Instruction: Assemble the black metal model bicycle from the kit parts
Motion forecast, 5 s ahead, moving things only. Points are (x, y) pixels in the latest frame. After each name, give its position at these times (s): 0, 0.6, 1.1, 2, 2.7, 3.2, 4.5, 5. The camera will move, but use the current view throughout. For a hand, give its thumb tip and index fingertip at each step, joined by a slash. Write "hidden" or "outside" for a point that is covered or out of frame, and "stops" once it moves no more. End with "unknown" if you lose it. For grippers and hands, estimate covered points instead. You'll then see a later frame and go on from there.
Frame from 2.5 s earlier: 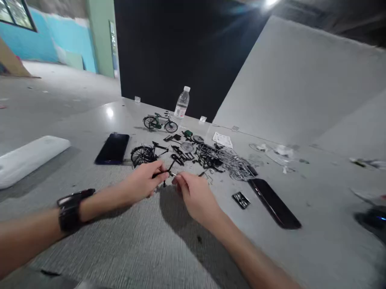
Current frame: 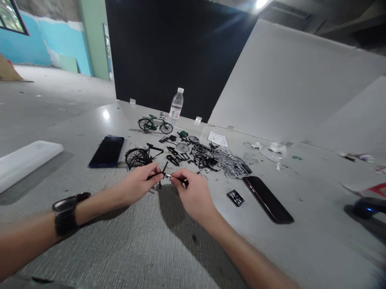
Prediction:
left hand: (164, 175)/(158, 180) (164, 173)/(158, 178) (163, 174)/(159, 180) (164, 176)/(161, 180) (166, 175)/(164, 178) (167, 173)/(166, 176) (169, 175)/(165, 179) (166, 173)/(165, 174)
right hand: (173, 178)/(171, 183) (173, 175)/(170, 180) (174, 177)/(171, 179) (174, 176)/(169, 177) (171, 174)/(168, 175) (171, 173)/(169, 175) (171, 179)/(170, 182) (177, 174)/(176, 179)

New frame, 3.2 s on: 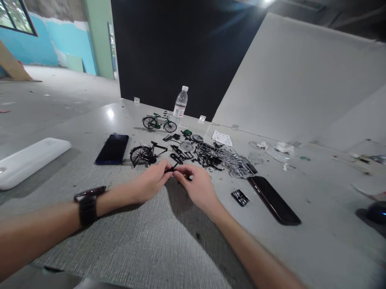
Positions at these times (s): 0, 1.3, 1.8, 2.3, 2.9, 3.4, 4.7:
black model bicycle fork: (171, 169) (169, 170) (165, 167) (162, 161) (161, 160) (166, 164) (173, 180)
left hand: (171, 171)/(169, 174) (173, 173)/(169, 177) (170, 171)/(169, 172) (168, 164)/(168, 163) (166, 162)/(166, 166) (170, 166)/(171, 165) (173, 180)/(174, 184)
right hand: (175, 172)/(173, 173) (174, 177)/(173, 180) (181, 173)/(180, 177) (181, 172)/(179, 172) (187, 169)/(182, 168) (186, 175)/(182, 173) (176, 173)/(178, 169)

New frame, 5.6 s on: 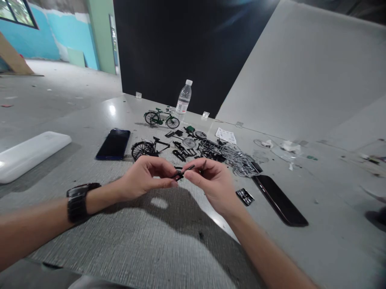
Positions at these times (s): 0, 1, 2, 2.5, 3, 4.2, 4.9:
black model bicycle fork: (178, 175) (177, 185) (171, 181) (173, 178) hidden (173, 194) (173, 194)
left hand: (178, 185)/(175, 178) (177, 199)/(173, 185) (181, 199)/(167, 182) (180, 185)/(168, 184) (176, 190)/(169, 191) unknown
right hand: (183, 172)/(184, 170) (187, 166)/(181, 171) (178, 173)/(175, 170) (177, 172)/(177, 168) (176, 179)/(172, 182) (193, 151)/(193, 148) (194, 161)/(192, 156)

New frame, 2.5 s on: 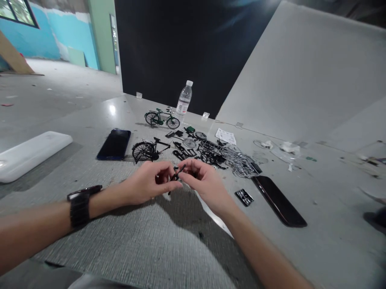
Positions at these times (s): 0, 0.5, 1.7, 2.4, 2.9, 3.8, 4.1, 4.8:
black model bicycle fork: (174, 178) hidden (173, 194) stops
right hand: (178, 172)/(177, 168) (176, 180)/(172, 182) (193, 151)/(193, 148) (194, 161)/(192, 157) (194, 163)/(193, 165) (243, 160)/(245, 164) (241, 160)/(243, 162) (240, 155)/(247, 162)

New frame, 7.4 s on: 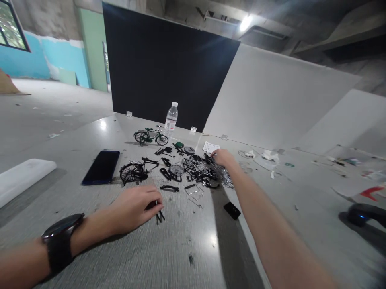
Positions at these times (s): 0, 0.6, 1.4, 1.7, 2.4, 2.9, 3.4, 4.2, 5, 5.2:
black forked frame piece: hidden hidden (204, 153) (202, 151) (190, 163) (175, 179) (182, 181) (178, 187) (167, 192) (166, 194)
left hand: (162, 204)/(159, 208) (161, 206)/(158, 209) (161, 205)/(157, 209) (161, 205)/(157, 209) (163, 189)/(162, 179) (158, 185)/(161, 186) (153, 177)/(152, 183) (159, 185)/(157, 193) (161, 185)/(161, 185) (164, 189)/(164, 188)
right hand: (211, 158)/(213, 156) (208, 156)/(210, 154) (202, 147)/(206, 151) (200, 145)/(204, 151) (192, 157)/(190, 163) (183, 175)/(178, 180) (184, 174)/(177, 173) (171, 184)/(166, 185) (166, 187)/(177, 201) (164, 188)/(169, 201)

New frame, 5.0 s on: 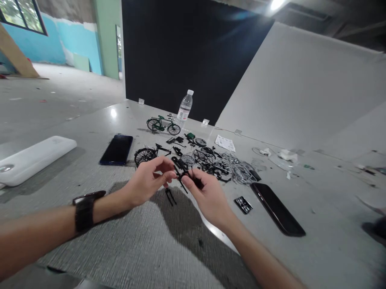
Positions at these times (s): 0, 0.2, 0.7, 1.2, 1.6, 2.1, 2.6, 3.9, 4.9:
black forked frame piece: (182, 180) (181, 181) (184, 169) (178, 168) (175, 169) (174, 172) (172, 174) (173, 175) (158, 167)
left hand: (177, 172)/(176, 172) (179, 176)/(179, 176) (176, 167)/(174, 171) (176, 169)/(178, 168) (175, 165)/(175, 167) (175, 164)/(173, 168) (174, 162)/(170, 168) (174, 166)/(178, 167) (163, 150)/(164, 163)
right hand: (182, 174)/(192, 189) (180, 176)/(183, 189) (194, 167)/(181, 168) (185, 177)/(176, 166) (180, 179)/(173, 166) (181, 178)/(178, 175) (180, 178)/(174, 175) (200, 165)/(198, 163) (174, 195)/(174, 193)

